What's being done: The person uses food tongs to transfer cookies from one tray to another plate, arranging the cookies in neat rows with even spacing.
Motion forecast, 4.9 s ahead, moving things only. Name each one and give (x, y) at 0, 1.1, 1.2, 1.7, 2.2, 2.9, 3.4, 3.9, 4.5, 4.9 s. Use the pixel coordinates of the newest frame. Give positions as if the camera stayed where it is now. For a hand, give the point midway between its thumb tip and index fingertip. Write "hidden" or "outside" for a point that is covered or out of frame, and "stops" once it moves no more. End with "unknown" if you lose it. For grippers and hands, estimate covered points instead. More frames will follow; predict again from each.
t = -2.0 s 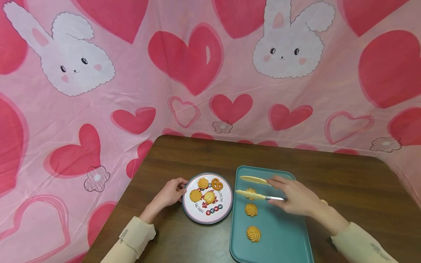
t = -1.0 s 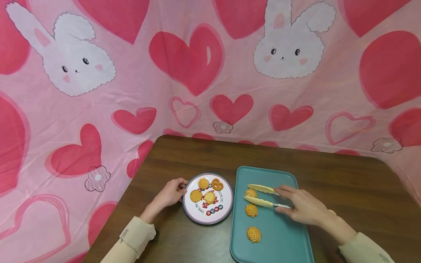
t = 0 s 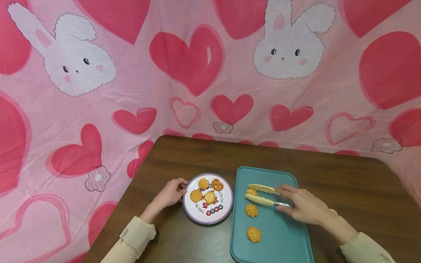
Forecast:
yellow-tipped metal tongs: (276, 198) (259, 193) (257, 194) (250, 195) (249, 195) (248, 196) (249, 195) (254, 194) (272, 205) (279, 214)
pale swirl butter cookie: (251, 193) (233, 191) (231, 192) (226, 195) stops
right hand: (276, 201) (258, 197) (255, 197) (248, 200) (247, 200) (246, 200) (247, 200) (253, 198) (271, 208) (279, 218)

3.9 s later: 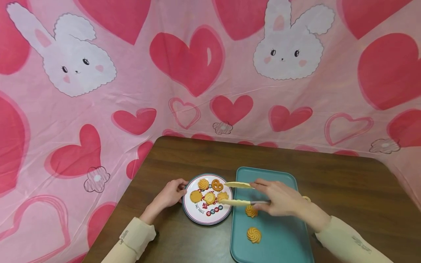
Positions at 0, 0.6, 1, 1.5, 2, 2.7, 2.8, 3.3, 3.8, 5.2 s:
yellow-tipped metal tongs: (254, 194) (272, 206) (278, 214) (279, 216) (280, 217) (276, 212) (273, 209) (254, 204) (236, 203) (223, 207)
golden swirl butter cookie: (251, 211) (251, 211) (251, 211) (251, 211) (252, 210) (247, 206) (246, 204) (225, 204) (209, 205) (199, 209)
right hand: (253, 199) (271, 209) (279, 218) (280, 220) (279, 221) (276, 216) (274, 214) (253, 209) (235, 207) (220, 210)

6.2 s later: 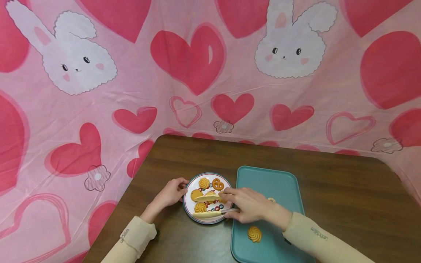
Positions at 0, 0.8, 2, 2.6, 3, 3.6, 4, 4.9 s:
yellow-tipped metal tongs: (224, 205) (246, 201) (286, 239) (286, 240) (286, 239) (280, 224) (269, 210) (245, 208)
golden swirl butter cookie: (255, 234) (255, 234) (255, 234) (255, 233) (254, 232) (250, 215) (242, 202) (218, 205)
right hand: (221, 209) (245, 206) (286, 244) (286, 246) (286, 245) (280, 230) (270, 215) (244, 212)

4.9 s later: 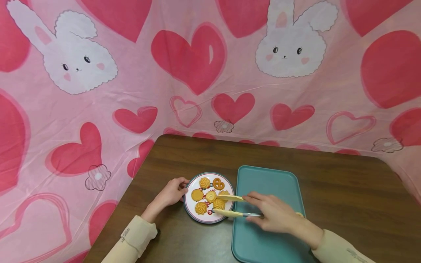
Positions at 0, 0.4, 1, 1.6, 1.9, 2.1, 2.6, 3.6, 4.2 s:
yellow-tipped metal tongs: (245, 207) (243, 209) (241, 208) (242, 209) (242, 209) (243, 207) (266, 187) (328, 202) hidden
right hand: (245, 212) (242, 213) (241, 213) (241, 214) (241, 213) (242, 211) (266, 189) (331, 204) unknown

